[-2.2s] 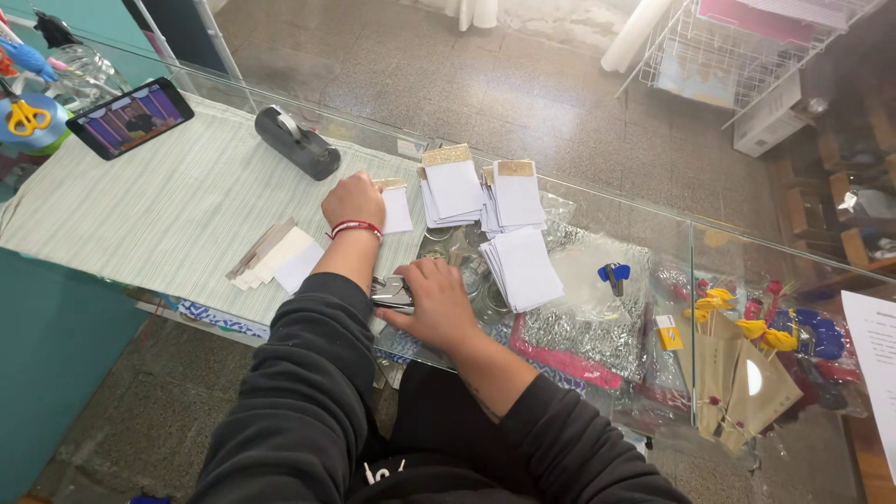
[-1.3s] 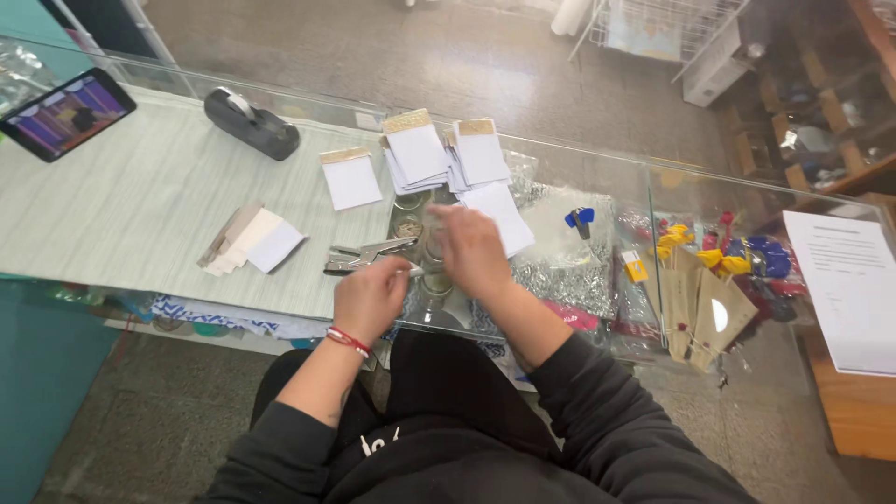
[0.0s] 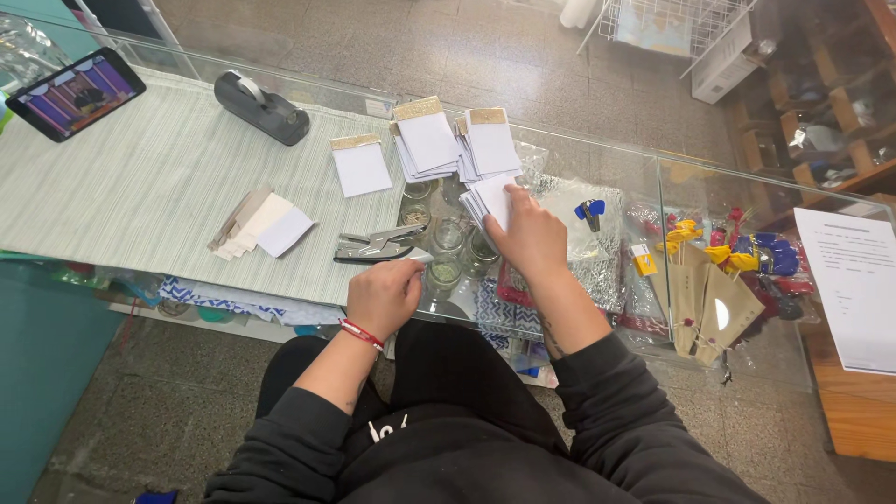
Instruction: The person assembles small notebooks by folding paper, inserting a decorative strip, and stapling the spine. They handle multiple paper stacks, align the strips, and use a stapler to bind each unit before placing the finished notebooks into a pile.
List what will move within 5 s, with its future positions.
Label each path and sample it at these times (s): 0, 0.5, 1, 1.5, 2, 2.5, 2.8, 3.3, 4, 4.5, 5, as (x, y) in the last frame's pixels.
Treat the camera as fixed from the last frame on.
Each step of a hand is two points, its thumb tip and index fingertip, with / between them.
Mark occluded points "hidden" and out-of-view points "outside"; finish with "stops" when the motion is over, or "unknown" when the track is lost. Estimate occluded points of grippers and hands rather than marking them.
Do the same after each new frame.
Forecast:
small bundle of white paper sheets: hidden (503, 203) (506, 181) (385, 244) (413, 267) (413, 270) (413, 270) (411, 268) (401, 273) (410, 264) (410, 263)
left hand: (413, 275)/(422, 271) (412, 276)/(422, 271) (421, 275)/(425, 271) (391, 242)/(399, 222) (422, 261)/(415, 255) (423, 263)/(414, 259) (424, 261)/(414, 261) (413, 257)/(406, 255) (395, 263)/(396, 250) (405, 270)/(395, 258) (403, 269)/(399, 260)
right hand: (490, 223)/(508, 191) (496, 213)/(501, 199) (518, 201)/(515, 177) (401, 309)/(391, 268) (494, 224)/(479, 214) (499, 213)/(479, 187) (496, 204)/(480, 187) (496, 208)/(494, 197) (395, 258)/(395, 230) (421, 267)/(425, 259) (417, 266)/(422, 260)

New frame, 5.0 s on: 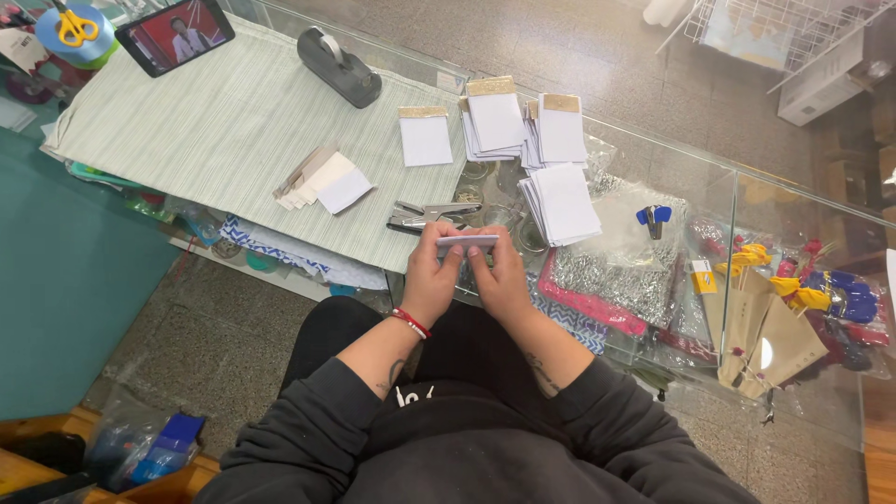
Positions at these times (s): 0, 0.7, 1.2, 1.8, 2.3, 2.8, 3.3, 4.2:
small bundle of white paper sheets: (466, 242) (461, 248) (460, 257) (462, 258) (463, 258) (462, 259) (458, 230) (475, 211)
folded lilac decorative strip: (344, 192) (372, 189) (450, 222) (460, 234) (461, 232) (462, 230) (432, 218) (449, 228)
left hand: (458, 247)/(456, 238) (358, 194)/(354, 192) (431, 212)/(434, 202) (453, 220)/(451, 226) (460, 225)/(457, 224) (464, 226)/(458, 223) (432, 204)/(430, 202) (439, 217)/(433, 213)
right hand: (473, 246)/(478, 241) (470, 244)/(472, 236) (469, 245)/(467, 236) (470, 245)/(465, 232) (471, 247)/(465, 234) (470, 248)/(465, 234) (477, 241)/(490, 216) (484, 230)/(474, 248)

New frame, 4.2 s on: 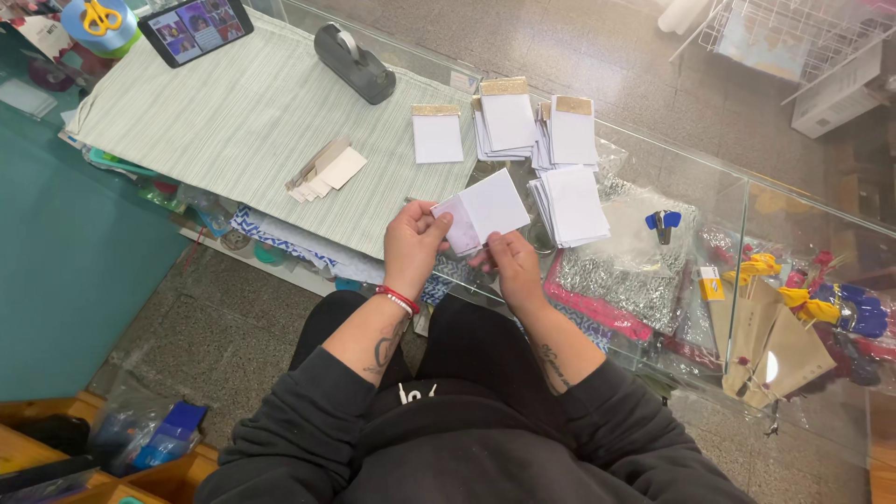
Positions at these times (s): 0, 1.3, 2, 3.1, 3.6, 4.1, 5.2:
metal plier stapler: hidden (438, 221) (442, 222) (459, 222) (451, 211) (459, 208) (461, 213)
small bundle of white paper sheets: (484, 210) (357, 170) (381, 172) (412, 179) (370, 166) (388, 200) (387, 201)
folded lilac decorative strip: (458, 227) (385, 191) (411, 193) (441, 199) (382, 197) (379, 219) (373, 223)
left hand: (448, 215)/(442, 211) (379, 204)/(369, 192) (405, 200)/(399, 189) (427, 210)/(419, 197) (374, 208)/(361, 186) (373, 222)/(362, 192) (517, 284)/(526, 283)
right hand: (492, 230)/(482, 247) (435, 247)/(455, 206) (434, 245)/(458, 199) (459, 235)/(468, 222) (449, 234)/(465, 199) (449, 229)/(473, 194) (676, 292)/(709, 271)

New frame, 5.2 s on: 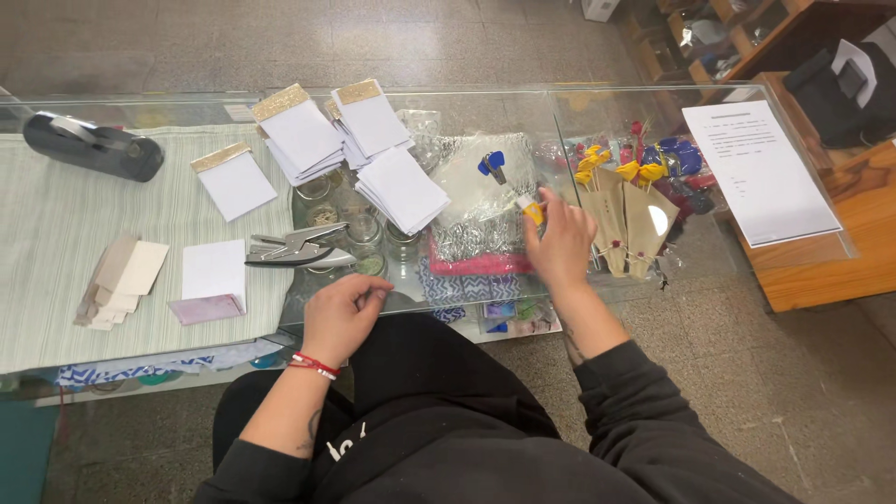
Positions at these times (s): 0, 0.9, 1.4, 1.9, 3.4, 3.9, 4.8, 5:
metal plier stapler: (297, 249) (297, 249) (297, 249) (297, 249) (297, 262) (283, 291) (273, 287) (252, 308)
left hand: (379, 296)/(387, 290) (375, 297)/(383, 291) (372, 297)/(380, 293) (316, 310)/(326, 300) (298, 284)/(286, 269) (272, 294)/(276, 288) (240, 295)/(269, 299) (185, 300)/(220, 296)
right hand: (526, 224)/(540, 194) (610, 165)/(606, 162) (471, 239)/(456, 237) (417, 268)/(404, 265) (303, 284)/(298, 249) (315, 265)/(303, 256) (265, 276)/(257, 289) (268, 292)/(265, 292)

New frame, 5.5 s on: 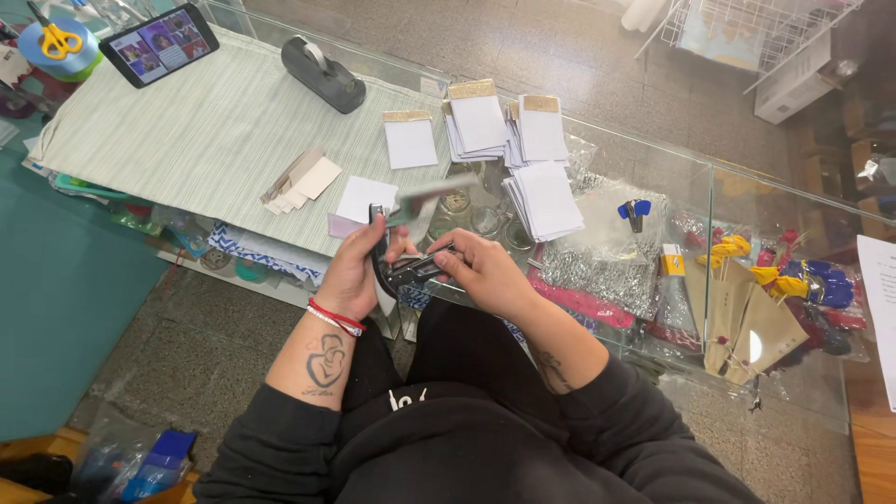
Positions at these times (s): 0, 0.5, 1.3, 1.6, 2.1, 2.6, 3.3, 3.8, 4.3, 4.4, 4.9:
metal plier stapler: (396, 252) (332, 238) (347, 248) (340, 244) (336, 244) (335, 244) (332, 245) (334, 248) (340, 253) (342, 254) (356, 263)
small strip of staples: hidden hidden hidden hidden hidden (549, 257) (511, 250) (482, 254) (439, 269) stops
left hand: (380, 213)/(402, 232) (315, 201)/(338, 229) (368, 227)/(366, 261) (365, 226)/(364, 261) (361, 224)/(360, 259) (360, 226)/(360, 260) (358, 226)/(358, 260) (361, 229)/(361, 261) (373, 235)/(373, 268) (374, 236)/(374, 270) (390, 244)/(386, 276)
right hand: (438, 257)/(430, 253) (424, 293)/(425, 273) (473, 293)/(476, 260) (532, 274)/(534, 256) (547, 276)/(550, 268) (541, 268)/(540, 252) (518, 246)/(507, 247) (496, 249)/(488, 241) (456, 277)/(452, 260) (452, 278)/(449, 264) (454, 277)/(448, 268)

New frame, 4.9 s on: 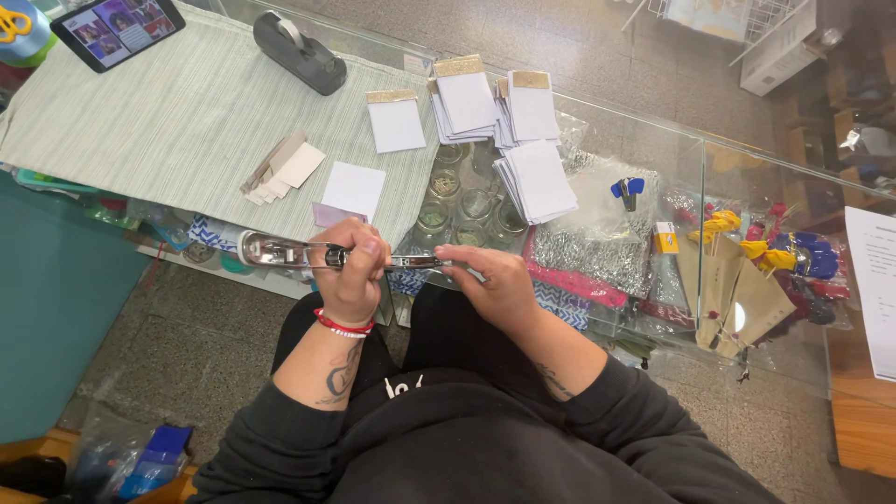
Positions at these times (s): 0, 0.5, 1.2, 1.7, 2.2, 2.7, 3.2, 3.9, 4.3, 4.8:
metal plier stapler: (340, 256) (341, 256) (340, 257) (342, 260) (342, 260) (342, 260) (342, 259) (341, 258) (361, 253) (430, 212)
left hand: (374, 235)/(372, 269) (375, 234)/(373, 267) (376, 237)/(376, 269) (380, 240)/(378, 271) (379, 239)/(378, 273) (376, 239)/(376, 272) (378, 238)/(376, 271) (374, 237)/(374, 271) (385, 229)/(387, 261) (448, 229)/(430, 246)
right hand: (444, 265)/(437, 257) (444, 267)/(439, 257) (442, 266)/(437, 258) (441, 271)/(427, 255) (447, 269)/(434, 260) (451, 270)/(438, 262) (443, 272)/(432, 265) (448, 265)/(440, 253) (444, 265)/(446, 252) (438, 249)/(443, 211)

